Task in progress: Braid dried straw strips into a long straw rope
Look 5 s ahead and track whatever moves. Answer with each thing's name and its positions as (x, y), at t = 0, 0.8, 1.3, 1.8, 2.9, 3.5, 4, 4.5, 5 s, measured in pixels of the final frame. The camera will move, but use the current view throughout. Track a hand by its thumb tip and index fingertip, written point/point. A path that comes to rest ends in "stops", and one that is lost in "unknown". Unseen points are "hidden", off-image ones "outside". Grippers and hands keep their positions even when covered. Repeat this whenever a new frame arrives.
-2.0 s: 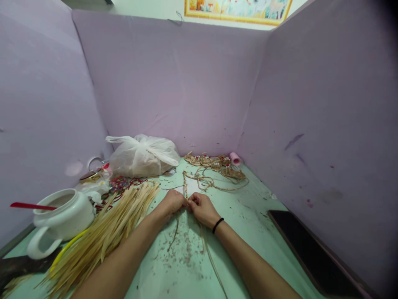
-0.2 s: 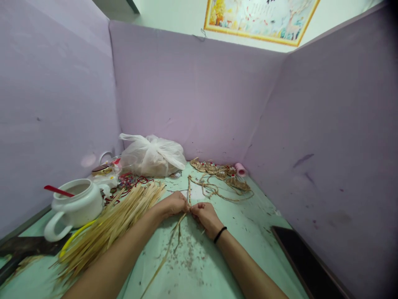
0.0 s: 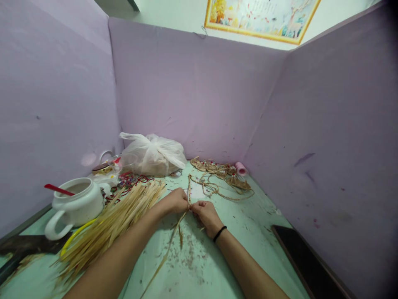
left hand: (185, 209)/(186, 210) (198, 218)/(197, 215) (193, 209)/(194, 213) (189, 212)/(188, 212) (191, 210)/(188, 211) (190, 214)/(188, 215) (190, 212)/(189, 213) (189, 213)/(187, 214) (190, 219)/(191, 218)

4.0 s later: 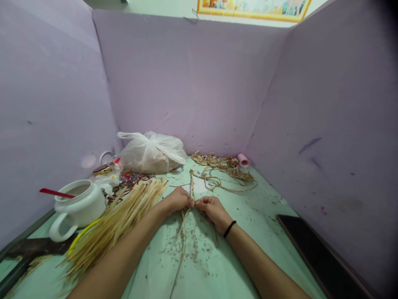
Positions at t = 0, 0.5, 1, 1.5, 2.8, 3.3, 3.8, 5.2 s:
dried straw strip: hidden hidden hidden hidden hidden (140, 211) (178, 167) (215, 240)
right hand: (196, 204)/(197, 208) (195, 206)/(194, 208) (195, 206)/(198, 208) (195, 205)/(196, 208) (164, 187)/(167, 192) (145, 190)/(148, 192) (178, 155)/(180, 157) (199, 207)/(196, 208)

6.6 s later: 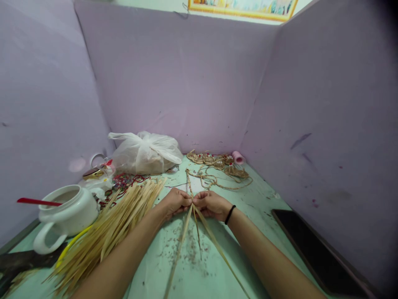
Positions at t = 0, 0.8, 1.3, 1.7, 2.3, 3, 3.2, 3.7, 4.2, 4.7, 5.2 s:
left hand: (193, 202)/(189, 207) (189, 210)/(189, 211) (186, 208)/(188, 211) (189, 209)/(188, 211) (205, 218)/(206, 217) (190, 210)/(191, 212) (191, 210)/(190, 213) (190, 208)/(188, 211) (189, 207)/(189, 209) (187, 214)/(185, 218) (197, 225)/(196, 217)
right hand: (191, 202)/(195, 203) (192, 207)/(197, 208) (192, 206)/(196, 208) (192, 207)/(196, 209) (194, 208)/(198, 208) (194, 209)/(196, 211) (196, 209)/(198, 211) (191, 214)/(192, 220) (191, 208)/(193, 211) (193, 213)/(195, 215) (196, 214)/(197, 212)

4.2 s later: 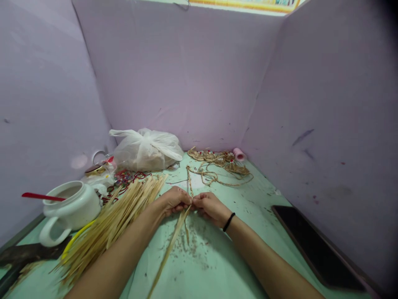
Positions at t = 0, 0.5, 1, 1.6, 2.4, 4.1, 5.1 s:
dried straw strip: hidden hidden hidden hidden hidden (244, 194) (231, 223)
left hand: (190, 203)/(190, 205) (188, 210)/(187, 213) (198, 220)/(197, 213) (193, 208)/(195, 209) (199, 206)/(199, 205) (196, 208)/(196, 207) (200, 205)/(199, 207)
right hand: (192, 204)/(194, 206) (194, 208)/(196, 210) (197, 209)/(198, 208) (195, 205)/(195, 206) (218, 201)/(217, 202) (198, 169)/(201, 170) (203, 205)/(204, 204)

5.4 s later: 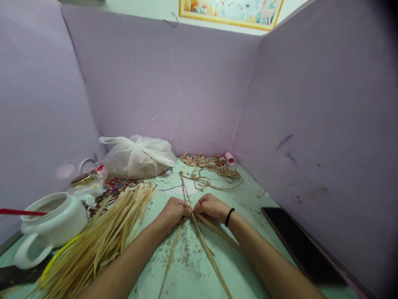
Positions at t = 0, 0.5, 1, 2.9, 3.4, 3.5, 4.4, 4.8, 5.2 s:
dried straw strip: (221, 233) (207, 239) (207, 248) hidden hidden hidden hidden hidden hidden
left hand: (191, 212)/(192, 214) (186, 216)/(188, 217) (188, 208)/(188, 212) (190, 208)/(189, 211) (189, 215)/(190, 218) (189, 216)/(189, 220) (188, 214)/(187, 218) (188, 215)/(187, 217) (184, 220)/(183, 224)
right hand: (197, 213)/(196, 214) (191, 214)/(195, 213) (188, 207)/(193, 206) (191, 214)/(193, 214) (188, 215)/(190, 215) (189, 216)/(189, 214) (191, 222)/(190, 227) (189, 215)/(190, 216) (190, 219)/(195, 221)

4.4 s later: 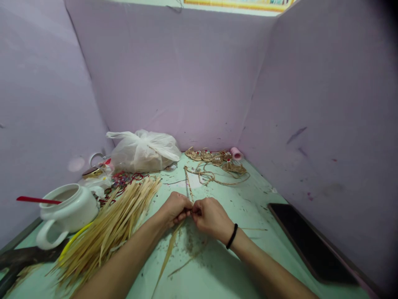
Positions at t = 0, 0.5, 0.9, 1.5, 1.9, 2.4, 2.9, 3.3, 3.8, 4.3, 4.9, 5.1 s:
braided straw rope: (189, 189) (189, 187) (188, 190) (187, 189) (187, 189) (189, 190) (190, 196) (192, 198) (189, 195) stops
right hand: (194, 215)/(193, 220) (192, 208)/(194, 209) (194, 212)/(199, 214) (194, 213)/(196, 214) (192, 211)/(195, 214) (199, 212)/(199, 216) (189, 217)/(196, 222) (197, 200)/(203, 206) (195, 216)/(198, 219) stops

